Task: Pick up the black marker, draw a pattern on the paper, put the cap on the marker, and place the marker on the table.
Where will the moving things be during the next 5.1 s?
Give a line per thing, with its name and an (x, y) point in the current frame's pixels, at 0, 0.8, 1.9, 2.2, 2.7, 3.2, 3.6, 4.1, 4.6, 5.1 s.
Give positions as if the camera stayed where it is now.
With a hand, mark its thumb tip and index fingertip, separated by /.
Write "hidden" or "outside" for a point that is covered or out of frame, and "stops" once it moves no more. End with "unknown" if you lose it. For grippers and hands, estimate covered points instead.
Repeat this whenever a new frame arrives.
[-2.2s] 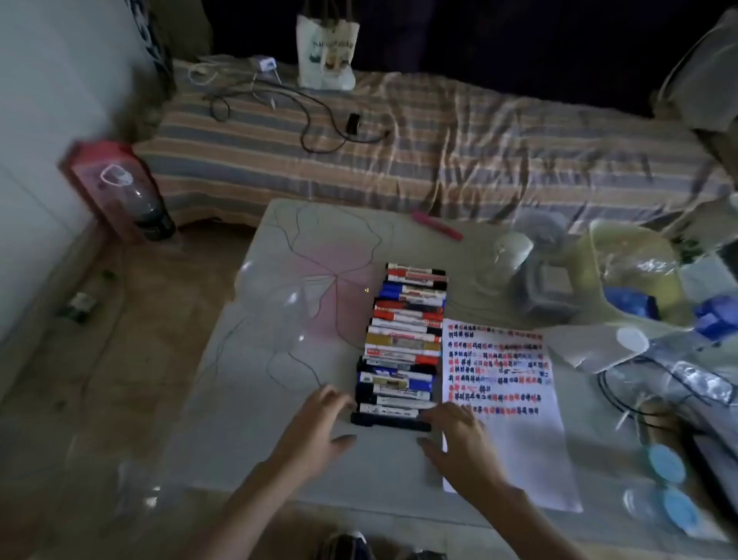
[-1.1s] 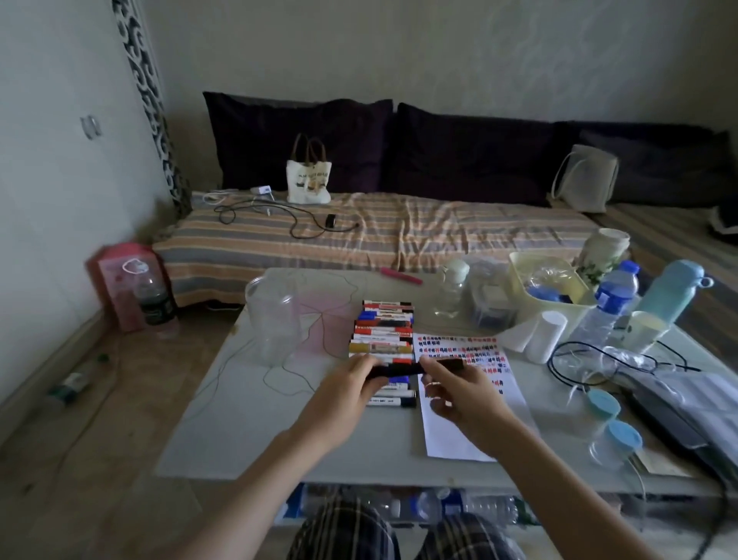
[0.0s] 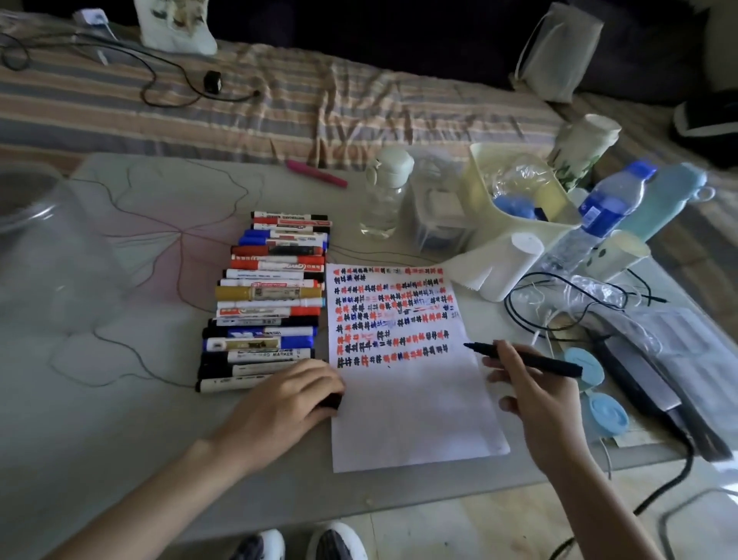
black marker: (526, 359) (385, 352) (387, 355) (386, 355) (387, 356) (403, 381) (377, 413) (366, 416) (340, 388) (392, 287)
left hand: (336, 415)/(347, 392) (326, 413)/(332, 392) (333, 415)/(335, 392) (333, 416)/(336, 393) (333, 414)/(336, 391) (294, 406)/(304, 375) (297, 421)/(303, 397) (315, 432)/(318, 398) (308, 389)/(313, 371) (243, 416)/(241, 388)
right hand: (499, 346)/(491, 345) (351, 357)/(352, 372) (350, 366)/(353, 365) (352, 367)/(353, 366) (354, 365)/(355, 371) (370, 373)/(366, 370) (350, 399)/(340, 409) (342, 398)/(349, 419) (369, 390)/(363, 391) (403, 286)/(400, 278)

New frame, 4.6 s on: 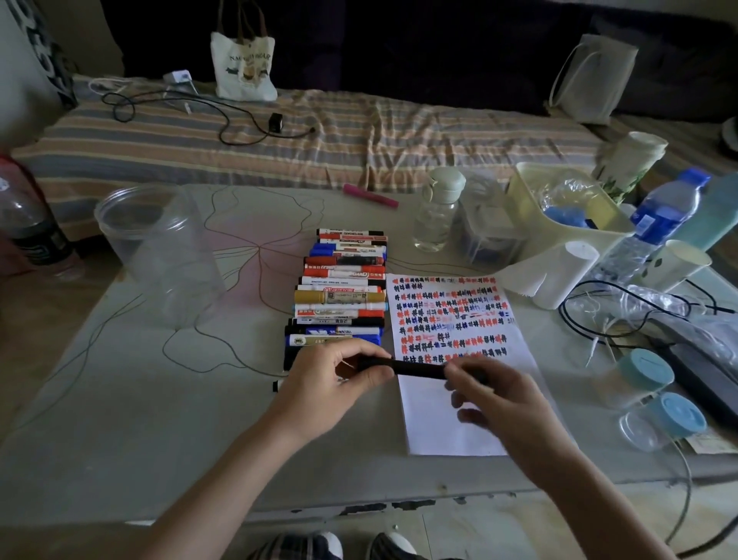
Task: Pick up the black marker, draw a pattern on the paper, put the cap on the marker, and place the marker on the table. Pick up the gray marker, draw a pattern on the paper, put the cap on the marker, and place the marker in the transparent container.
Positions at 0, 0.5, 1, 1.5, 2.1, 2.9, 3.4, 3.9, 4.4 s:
black marker: (420, 369) (449, 292) stops
gray marker with black print: (325, 377) (333, 378) (368, 368) (454, 374) (432, 405) (462, 366) (486, 347) (457, 345) (450, 343)
left hand: (391, 370)/(393, 356) (323, 402)/(320, 377) (351, 369)/(357, 355) (408, 388)/(413, 354) (405, 404)/(402, 386) (373, 395)/(381, 381) (397, 400)/(406, 384) stops
right hand: (446, 372)/(440, 375) (459, 292)/(455, 284) (368, 380)/(366, 347) (435, 370)/(441, 381) (428, 407)/(439, 433) (459, 375)/(443, 346) (457, 358)/(449, 363) (417, 353)/(422, 372) (416, 360)/(421, 369)

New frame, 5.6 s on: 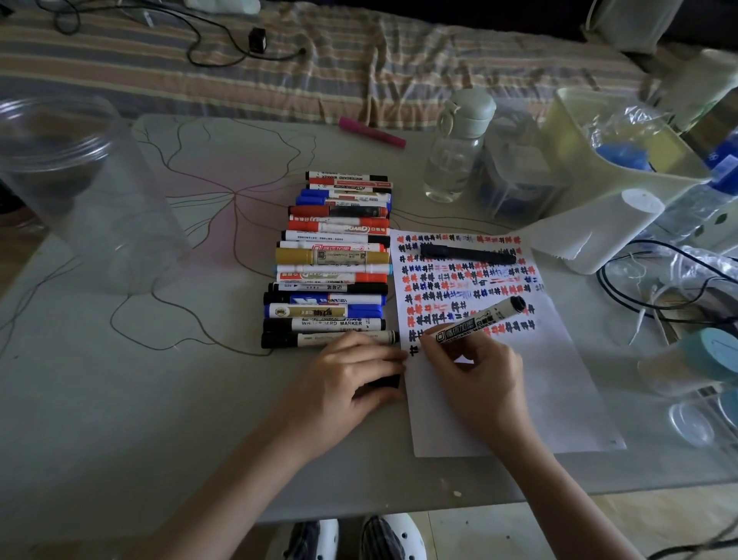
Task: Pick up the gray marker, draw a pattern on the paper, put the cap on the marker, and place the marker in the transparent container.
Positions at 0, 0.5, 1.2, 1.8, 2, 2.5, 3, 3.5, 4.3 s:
gray marker with black print: (475, 322) (481, 321) (503, 373) (467, 389) (463, 389) (326, 353) (28, 167) (78, 175) hidden
transparent plastic container: (85, 194) (85, 194) (85, 194) (85, 194) (85, 194) (85, 194) (85, 194) (85, 194) (171, 250)
left hand: (400, 387)/(407, 366) (400, 387)/(408, 364) (381, 391)/(392, 373) (371, 395)/(388, 378) (369, 397)/(382, 376) (272, 334)/(268, 295) outside (3, 98)/outside (208, 253)/(61, 107)
right hand: (426, 341)/(434, 355) (427, 341)/(436, 357) (453, 361)/(440, 375) (407, 394)/(398, 407) (394, 395)/(387, 414) (362, 400)/(366, 391) (193, 290)/(207, 276) (123, 251)/(165, 201) (319, 318)/(314, 272)

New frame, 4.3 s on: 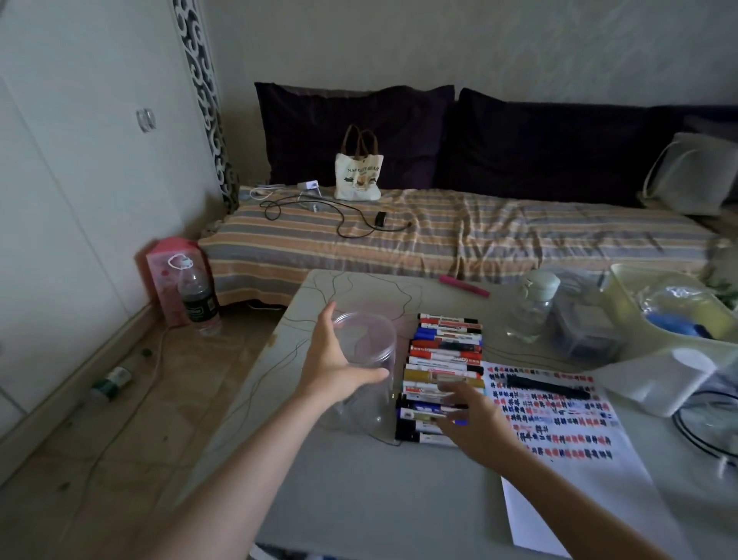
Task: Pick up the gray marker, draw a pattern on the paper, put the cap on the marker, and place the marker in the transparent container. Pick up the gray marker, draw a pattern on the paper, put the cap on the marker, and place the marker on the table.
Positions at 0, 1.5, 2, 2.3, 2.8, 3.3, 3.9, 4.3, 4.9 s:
gray marker: (429, 438) (550, 509) (605, 446) (575, 438) (574, 448) (571, 448) (570, 451) (569, 454) (578, 449)
left hand: (389, 371)/(334, 297) (488, 487)/(487, 508) (496, 478)/(497, 462) (502, 477)/(500, 462) (499, 473)/(500, 460) (497, 472)/(498, 460) (498, 474)/(498, 459) (498, 473)/(500, 454) (488, 455)/(486, 441)
right hand: (439, 421)/(436, 388) (577, 521)/(568, 510) (607, 448)/(606, 449) (570, 430)/(560, 433) (530, 445)/(532, 452) (528, 448)/(532, 458) (526, 452)/(530, 463) (526, 455)/(530, 464) (532, 449)/(532, 453)

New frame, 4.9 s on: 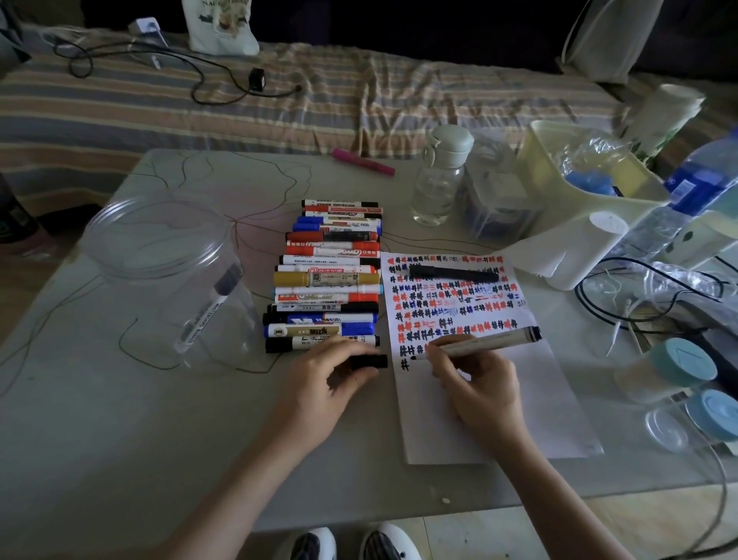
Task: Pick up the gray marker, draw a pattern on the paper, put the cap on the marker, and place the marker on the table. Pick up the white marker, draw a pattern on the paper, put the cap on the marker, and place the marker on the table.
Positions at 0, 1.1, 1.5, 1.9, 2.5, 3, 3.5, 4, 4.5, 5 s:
gray marker: (484, 343) (449, 344) (432, 350) (431, 345) (459, 302) (447, 283) (455, 286) stops
white marker with black ends: (319, 343) (319, 343) (319, 343) (319, 343) (344, 341) (338, 346) (421, 353) (439, 388) (405, 400) (405, 386)
left hand: (379, 368)/(379, 350) (358, 356)/(365, 346) (357, 358)/(364, 346) (354, 354)/(361, 341) (322, 367)/(336, 329) (323, 359)/(320, 343) (398, 375)/(395, 354) (379, 402)/(381, 404) (380, 386)/(397, 386) (289, 318)/(310, 320)
right hand: (432, 351)/(432, 356) (401, 349)/(397, 358) (380, 353)/(376, 354) (372, 343)/(374, 348) (462, 305)/(468, 294) (454, 289)/(453, 276) (399, 350)/(400, 371) (398, 382)/(398, 400) (409, 406)/(394, 422) (397, 398)/(406, 417)

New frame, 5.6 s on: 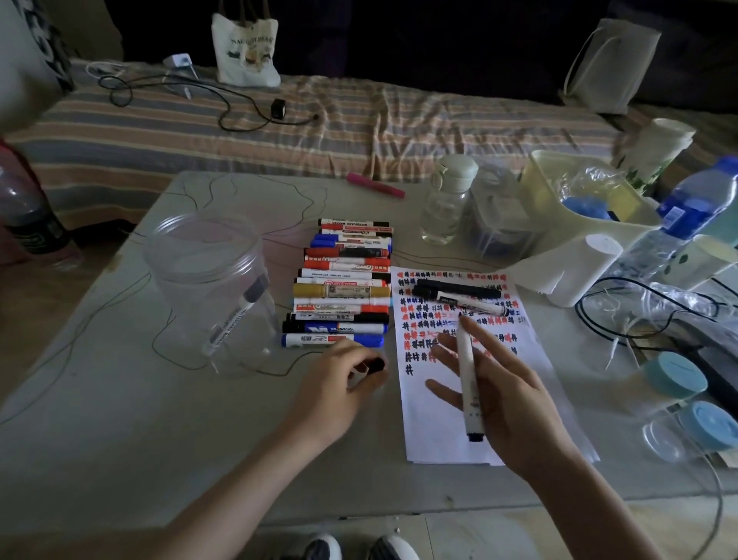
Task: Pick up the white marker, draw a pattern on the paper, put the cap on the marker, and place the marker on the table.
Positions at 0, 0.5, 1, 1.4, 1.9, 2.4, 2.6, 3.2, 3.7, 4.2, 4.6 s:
white marker with black ends: (468, 375) (471, 357) (471, 358) (472, 358) (469, 361) (471, 361) (465, 348) (440, 349) (414, 352) (398, 361) (417, 353)
left hand: (388, 368)/(389, 359) (380, 380)/(399, 360) (373, 386)/(399, 375) (374, 383)/(399, 374) (372, 382)/(402, 370) (375, 374)/(374, 360) (370, 371)/(370, 355) (373, 369)/(374, 354) (365, 369)/(367, 352) (360, 363)/(360, 348) (359, 357)/(365, 340)
right hand: (474, 356)/(457, 320) (433, 352)/(434, 357) (431, 361)/(433, 381) (433, 361)/(435, 386) (429, 363)/(431, 379) (435, 364)/(434, 377) (426, 355)/(423, 357) (406, 344)/(398, 359) (375, 344)/(384, 378) (436, 352)/(428, 363) (424, 353)/(424, 350)

